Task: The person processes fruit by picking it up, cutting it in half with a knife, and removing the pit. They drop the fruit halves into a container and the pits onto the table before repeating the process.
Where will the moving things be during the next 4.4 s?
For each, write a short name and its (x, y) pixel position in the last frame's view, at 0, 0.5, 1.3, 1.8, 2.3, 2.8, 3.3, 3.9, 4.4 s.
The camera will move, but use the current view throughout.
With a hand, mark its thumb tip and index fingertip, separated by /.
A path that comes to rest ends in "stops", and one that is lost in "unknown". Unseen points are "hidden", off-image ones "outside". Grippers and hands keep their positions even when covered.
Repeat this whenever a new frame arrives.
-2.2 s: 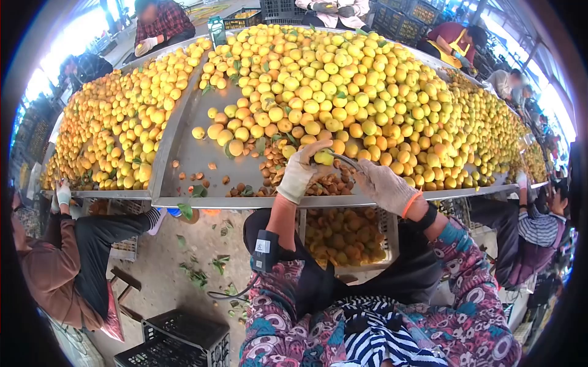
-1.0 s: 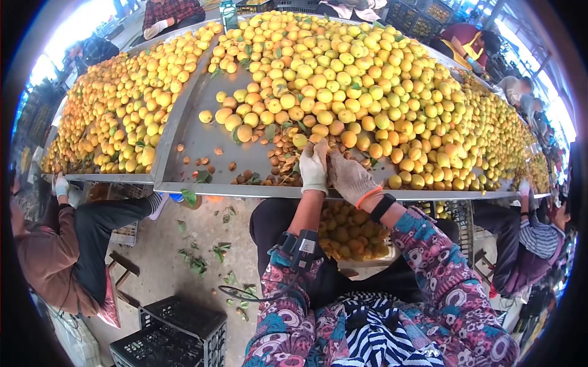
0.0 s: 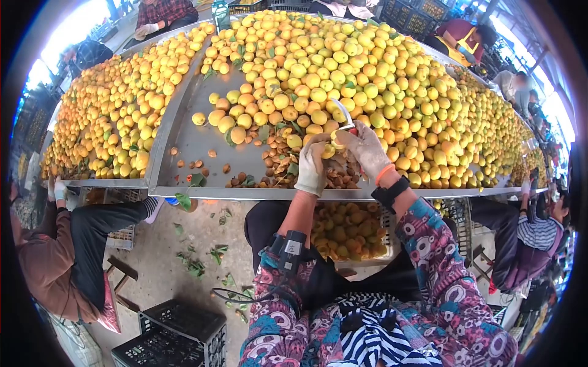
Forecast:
curved knife with red handle: (351, 128) (370, 133) (356, 130) (352, 129) (344, 130) (401, 94) (365, 90) (362, 87) (361, 108)
left hand: (323, 144)/(332, 137) (324, 150)/(334, 137) (336, 145)/(335, 130) (328, 145)/(322, 128) (330, 150)/(325, 133) (328, 142)/(334, 128) (345, 152)/(339, 135) (331, 150)/(338, 147) (332, 157)/(337, 155)
right hand: (339, 133)/(344, 134) (366, 133)/(364, 140) (344, 138)/(343, 132) (334, 138)/(338, 137) (336, 142)/(340, 139) (392, 85)/(381, 105) (361, 82)/(351, 79) (356, 88)/(354, 96) (357, 95)/(352, 106)

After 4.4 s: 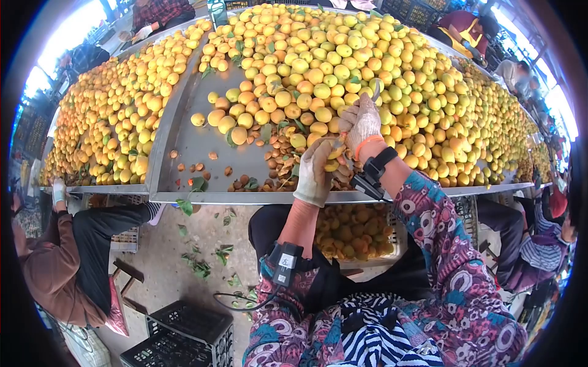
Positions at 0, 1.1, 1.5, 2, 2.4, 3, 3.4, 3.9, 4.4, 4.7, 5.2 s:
curved knife with red handle: (367, 106) (349, 130) (384, 102) (437, 171) (482, 186) (456, 181) (456, 174) (453, 173) (443, 174) (408, 179) (370, 177)
greenish-yellow apricot: (333, 155) (331, 156) (320, 149) (305, 151) (352, 162) (360, 179) hidden hidden hidden hidden hidden
golden-yellow apricot: hidden hidden hidden hidden hidden hidden hidden (343, 127) (358, 140) (352, 150) (335, 152)
left hand: (338, 160)/(343, 158) (327, 139)/(339, 150) (314, 133)/(326, 145) (300, 130)/(310, 135) (360, 160)/(362, 155) (368, 174)/(363, 172) (354, 171)/(354, 166) (353, 144)/(340, 128) (367, 152)/(355, 128) (362, 162)/(351, 133) (347, 165)/(339, 139)
right hand: (363, 92)/(358, 104) (353, 108)/(349, 115) (380, 90)/(377, 102) (435, 158)/(432, 169) (481, 174)/(479, 185) (458, 172)/(454, 178) (460, 170)/(449, 175) (456, 173)/(448, 171) (445, 176)/(435, 179) (408, 187)/(403, 184) (368, 187)/(370, 176)

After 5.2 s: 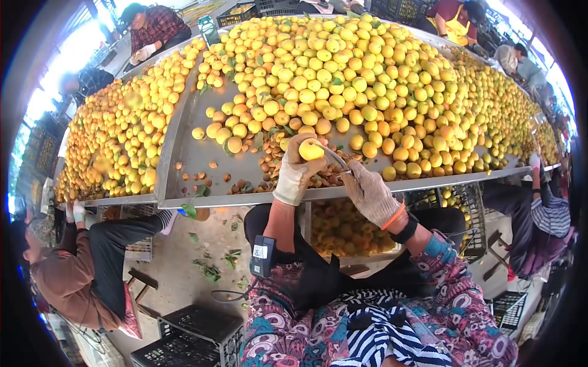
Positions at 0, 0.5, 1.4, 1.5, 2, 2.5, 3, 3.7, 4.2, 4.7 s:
curved knife with red handle: (347, 170) (341, 169) (310, 160) (317, 156) (310, 163) (305, 160) (304, 158) (314, 132) (365, 150) (399, 148)
golden-yellow apricot: (311, 150) (304, 151) (292, 150) (292, 143) (295, 151) (295, 148) (295, 148) (300, 156) (343, 166) (331, 168)
left hand: (323, 161)/(315, 138) (319, 160)/(305, 137) (282, 145)/(302, 138) (279, 144)/(294, 133) (284, 149)/(302, 144) (290, 147)/(290, 140) (292, 146)/(295, 143) (295, 148)/(305, 150) (333, 167)/(345, 154) (335, 163)/(341, 158)
right hand: (346, 179)/(348, 169) (339, 176)/(343, 169) (311, 172)/(316, 158) (314, 165)/(317, 150) (305, 171)/(313, 163) (305, 168)/(311, 160) (298, 168)/(303, 167) (298, 150)/(317, 143) (365, 154)/(360, 166) (389, 151)/(383, 154)

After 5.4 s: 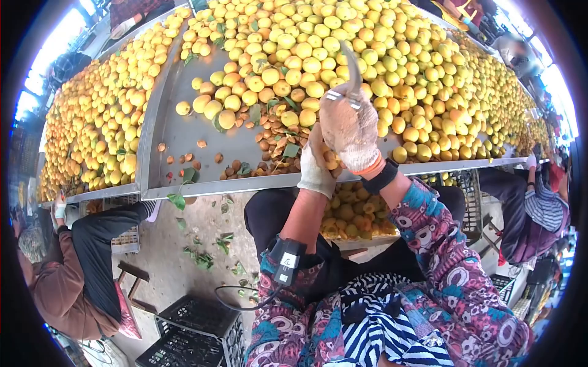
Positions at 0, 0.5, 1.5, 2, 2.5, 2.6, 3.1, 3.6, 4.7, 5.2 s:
curved knife with red handle: (353, 94) (346, 80) (322, 103) (364, 105) (373, 124) (383, 121) (404, 131) (394, 142) (350, 144) (330, 141)
golden-yellow apricot: (331, 160) (329, 159) (305, 123) (295, 129) (323, 157) (355, 178) hidden hidden hidden hidden
yellow apricot: (289, 119) (289, 119) (289, 119) (289, 119) (289, 119) (289, 119) (309, 120) (336, 122) (309, 142) (305, 130)
left hand: (324, 129)/(330, 131) (321, 127)/(337, 128) (284, 102)/(301, 103) (280, 112)/(291, 110) (326, 138)/(327, 149) (367, 164)/(361, 172) (310, 120)/(298, 110) (347, 135)/(340, 108) (315, 158)/(322, 125) (301, 131)/(314, 109)
right hand: (332, 97)/(328, 88) (340, 77)/(327, 90) (310, 110)/(311, 110) (349, 109)/(351, 120) (361, 134)/(364, 136) (373, 128)/(373, 130) (399, 134)/(389, 135) (388, 149)/(382, 147) (356, 160)/(356, 150) (327, 154)/(327, 143)

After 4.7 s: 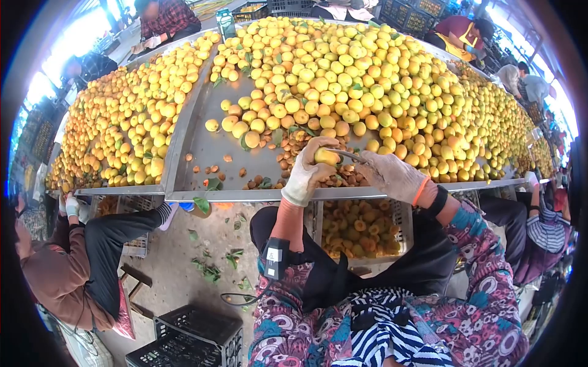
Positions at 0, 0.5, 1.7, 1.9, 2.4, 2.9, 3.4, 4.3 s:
curved knife with red handle: (358, 159) (342, 159) (329, 147) (336, 146) (370, 124) (410, 142) (369, 92) (350, 102)
yellow apricot: (326, 157) (323, 147) (318, 143) (316, 140) (337, 142) (331, 147) (335, 153) (330, 159)
left hand: (330, 169)/(336, 144) (320, 147)/(330, 131) (311, 142)/(332, 136) (311, 139)/(327, 132) (330, 148)/(334, 131) (336, 142)/(338, 133) (347, 156)/(330, 138) (334, 160)/(326, 145)
right hand: (363, 171)/(363, 164) (340, 170)/(340, 161) (331, 153)/(328, 165) (334, 150)/(330, 159) (353, 124)/(354, 129) (399, 151)/(393, 146) (352, 97)/(349, 90) (348, 102)/(336, 104)

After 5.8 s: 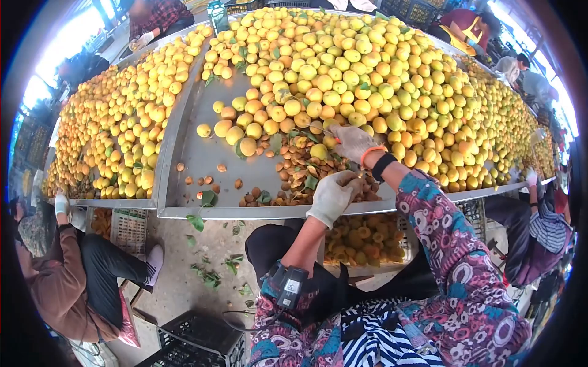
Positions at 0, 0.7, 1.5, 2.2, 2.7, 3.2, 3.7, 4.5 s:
curved knife with red handle: (333, 136) (373, 147) (371, 182) (351, 181) (343, 173) (342, 172) (335, 170) (342, 174)
pale yellow-green apricot: (319, 152) (334, 157) (334, 169) (335, 164) (329, 160) (316, 152) (321, 157) (330, 159)
left hand: (359, 182)/(360, 182) (332, 161)/(333, 139) (344, 181)/(342, 148) (327, 159)/(336, 144) (325, 156)/(342, 153) (306, 153)/(320, 145) (310, 156)/(333, 153) (327, 151)/(333, 154)
right hand: (336, 146)/(332, 133) (371, 161)/(363, 153) (373, 196)/(376, 186) (349, 191)/(353, 181) (340, 179)/(343, 172) (335, 183)/(338, 178) (333, 179)/(339, 172) (340, 186)/(335, 190)

